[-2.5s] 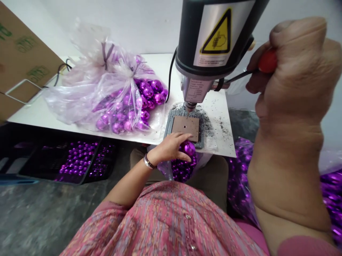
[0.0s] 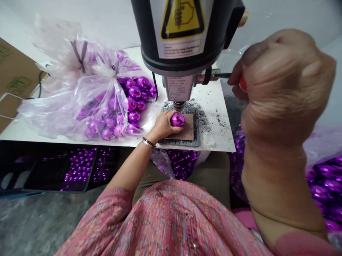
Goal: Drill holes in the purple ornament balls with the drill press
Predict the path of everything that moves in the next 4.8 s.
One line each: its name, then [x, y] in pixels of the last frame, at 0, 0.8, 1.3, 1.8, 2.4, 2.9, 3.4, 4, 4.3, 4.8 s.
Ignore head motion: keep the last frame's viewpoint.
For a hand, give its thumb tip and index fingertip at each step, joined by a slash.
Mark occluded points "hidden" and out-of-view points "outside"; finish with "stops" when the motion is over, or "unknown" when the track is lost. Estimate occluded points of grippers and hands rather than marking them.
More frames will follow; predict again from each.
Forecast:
drill press lever with red knob: [242, 81] [242, 84] [241, 82] [237, 89] [226, 102] [218, 109] [262, 49] [259, 53] [257, 55] [256, 65]
purple ornament ball: [178, 120] [175, 119] [173, 118] [178, 120] [180, 121] [179, 121] [179, 131] [183, 151] [182, 155] hidden
right hand: [256, 42]/[240, 82] [259, 42]/[241, 85] [267, 33]/[250, 78] [241, 57]/[239, 90] [220, 102]/[217, 114] [216, 115]/[208, 119] outside/[247, 39] outside/[258, 43] [277, 0]/[254, 60] [271, 13]/[241, 55]

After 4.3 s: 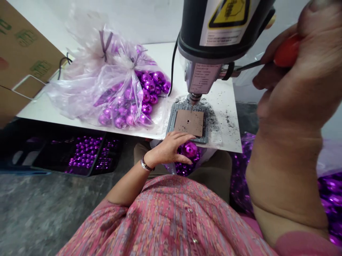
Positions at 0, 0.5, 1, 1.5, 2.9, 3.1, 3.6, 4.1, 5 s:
drill press lever with red knob: [286, 53] [284, 61] [281, 64] [281, 65] [274, 70] [271, 72] [261, 84] [247, 89] [239, 99]
purple ornament ball: hidden hidden [159, 106] [172, 119] [190, 118] stops
left hand: [193, 163]/[197, 141] [147, 108]/[144, 107] [160, 112]/[157, 100] [171, 114]/[172, 115] [191, 126]/[193, 113] [194, 125]/[193, 112] stops
right hand: [313, 3]/[282, 57] [307, 14]/[270, 52] [303, 22]/[274, 71] [325, 13]/[264, 68] [291, 23]/[270, 68] [291, 30]/[268, 73] [267, 60]/[261, 85] [244, 87]/[243, 106] [243, 102]/[230, 111]

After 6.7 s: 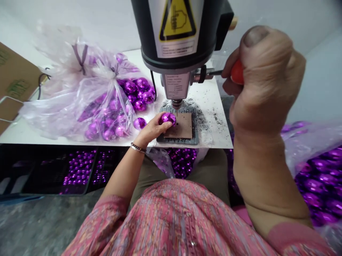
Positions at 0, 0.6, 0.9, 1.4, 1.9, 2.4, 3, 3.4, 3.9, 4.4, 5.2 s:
drill press lever with red knob: [237, 72] [236, 76] [235, 77] [232, 80] [218, 92] [215, 99] [229, 89] [242, 66] [238, 75] [237, 76] [235, 79]
purple ornament ball: [168, 120] [176, 119] [178, 122] [178, 120] [178, 120] [178, 120] [178, 121] [178, 142] hidden hidden hidden
purple ornament ball: [148, 97] [148, 97] [148, 97] [148, 97] [148, 97] [148, 97] [148, 97] [148, 97] [148, 97] [149, 97] [159, 125]
left hand: [173, 122]/[171, 115] [178, 126]/[176, 112] [181, 129]/[179, 113] [183, 125]/[178, 114] [184, 125]/[179, 116] [184, 125]/[180, 117] [185, 127]/[179, 118] [187, 150]/[182, 132] [182, 150]/[179, 132] [148, 107]/[147, 89] [163, 131]/[161, 116]
right hand: [245, 29]/[230, 69] [253, 22]/[230, 73] [247, 35]/[234, 75] [236, 51]/[231, 81] [218, 90]/[217, 107] [218, 100]/[210, 111] [239, 66]/[220, 92] [256, 22]/[233, 58] [249, 30]/[229, 68] [249, 36]/[226, 82] [253, 34]/[228, 82]

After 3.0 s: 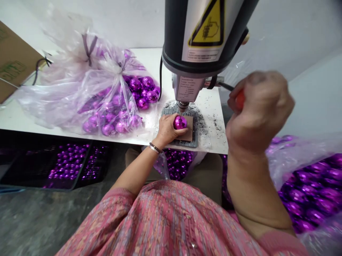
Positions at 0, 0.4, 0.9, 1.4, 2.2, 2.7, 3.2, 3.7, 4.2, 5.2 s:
drill press lever with red knob: [239, 98] [253, 79] [249, 86] [250, 87] [248, 89] [247, 88] [251, 88] [248, 89] [241, 93] [226, 106]
purple ornament ball: [180, 123] [180, 142] hidden hidden hidden hidden hidden hidden hidden hidden
purple ornament ball: [152, 97] [152, 97] [152, 97] [153, 97] [162, 125] [168, 121] [173, 120] [179, 122] stops
left hand: [185, 130]/[180, 120] [186, 152]/[183, 134] [182, 152]/[181, 134] [151, 106]/[151, 88] [165, 131]/[163, 116] [173, 125]/[170, 119] [177, 126]/[174, 115] [181, 129]/[182, 114] stops
right hand: [253, 79]/[229, 100] [271, 42]/[247, 70] [265, 48]/[241, 78] [267, 54]/[237, 91] [273, 52]/[239, 91] [267, 54]/[242, 89] [291, 33]/[247, 88] [283, 40]/[242, 88] [250, 63]/[241, 95] [230, 104]/[220, 119]

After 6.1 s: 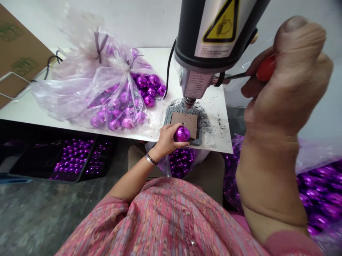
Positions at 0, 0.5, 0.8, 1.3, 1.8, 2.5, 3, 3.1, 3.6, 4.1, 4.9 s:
drill press lever with red knob: [265, 68] [259, 78] [259, 79] [257, 82] [256, 81] [260, 81] [259, 83] [256, 84] [244, 94] [233, 101] [223, 112]
purple ornament ball: [182, 134] [181, 169] hidden hidden hidden hidden hidden hidden hidden hidden hidden
purple ornament ball: [141, 118] [141, 118] [138, 117] [155, 117] [174, 120] [179, 120] [183, 120] stops
left hand: [186, 143]/[183, 126] [184, 151]/[184, 132] [143, 116]/[146, 112] [157, 123]/[155, 110] [177, 126]/[173, 111] [180, 128]/[181, 111] [185, 124]/[184, 113] [185, 125]/[184, 113] [187, 128]/[186, 115] stops
right hand: [288, 21]/[261, 64] [283, 34]/[262, 74] [283, 37]/[252, 79] [286, 35]/[250, 81] [276, 33]/[252, 80] [295, 16]/[257, 81] [286, 24]/[258, 85] [273, 38]/[256, 86] [255, 67]/[239, 98] [237, 97]/[227, 109] [230, 111]/[216, 116]

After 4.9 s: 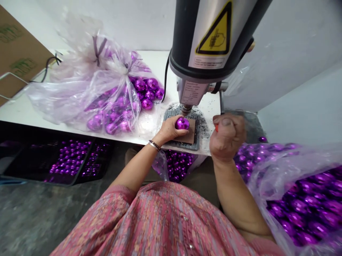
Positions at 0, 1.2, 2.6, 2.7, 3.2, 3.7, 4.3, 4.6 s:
drill press lever with red knob: [220, 119] [259, 87] [257, 92] [257, 91] [253, 95] [244, 103] [230, 109] [227, 115]
purple ornament ball: [147, 105] [148, 105] [180, 122] [181, 123] stops
left hand: [187, 130]/[185, 119] [149, 100]/[147, 98] [183, 129]/[181, 115] [184, 130]/[183, 116] [188, 130]/[185, 117] stops
right hand: [228, 119]/[214, 123] [288, 37]/[247, 90] [299, 31]/[253, 90] [306, 29]/[253, 91] [285, 53]/[237, 92] [261, 77]/[239, 106] [233, 106]/[222, 117] [235, 113]/[218, 118]

